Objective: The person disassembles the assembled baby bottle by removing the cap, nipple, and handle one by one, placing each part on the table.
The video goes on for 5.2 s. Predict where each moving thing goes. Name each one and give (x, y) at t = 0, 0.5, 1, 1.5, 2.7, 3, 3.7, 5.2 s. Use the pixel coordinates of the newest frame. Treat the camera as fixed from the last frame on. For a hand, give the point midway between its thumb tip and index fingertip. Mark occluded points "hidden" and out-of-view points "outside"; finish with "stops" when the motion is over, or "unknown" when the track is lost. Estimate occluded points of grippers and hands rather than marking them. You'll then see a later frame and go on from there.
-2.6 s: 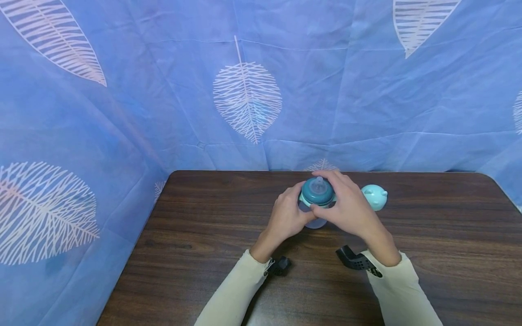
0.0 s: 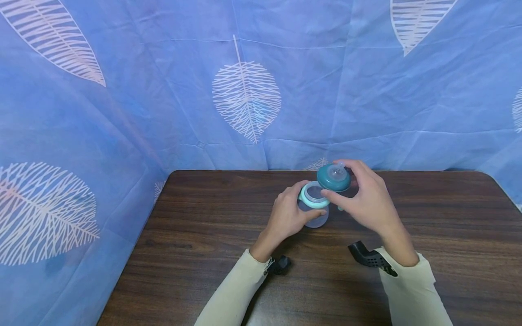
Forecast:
dark teal collar with clear nipple: (334, 177) (349, 173) (354, 173) (351, 179) (341, 193) (343, 194) stops
right hand: (334, 177) (352, 172) (356, 172) (353, 178) (345, 191) (346, 193) (344, 198) (345, 198)

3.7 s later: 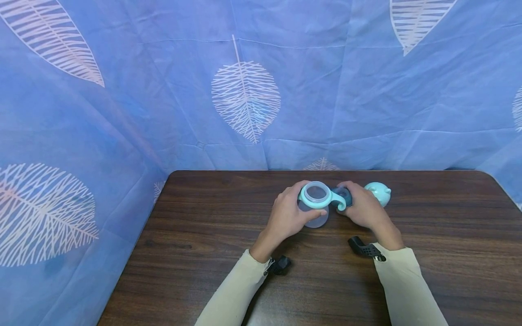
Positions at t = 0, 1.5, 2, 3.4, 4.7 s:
right hand: (344, 198) (345, 198) (353, 184) (337, 195) (338, 194)

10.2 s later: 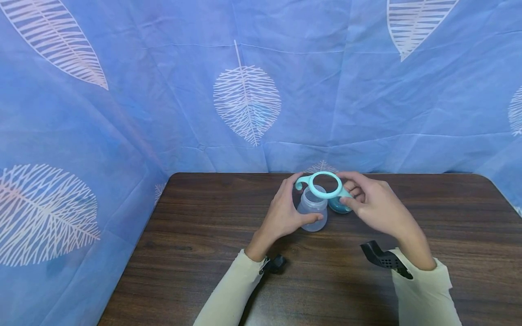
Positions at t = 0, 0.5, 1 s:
mint green handle ring: (325, 185) (345, 178) (373, 176)
right hand: (344, 188) (364, 181) (392, 182)

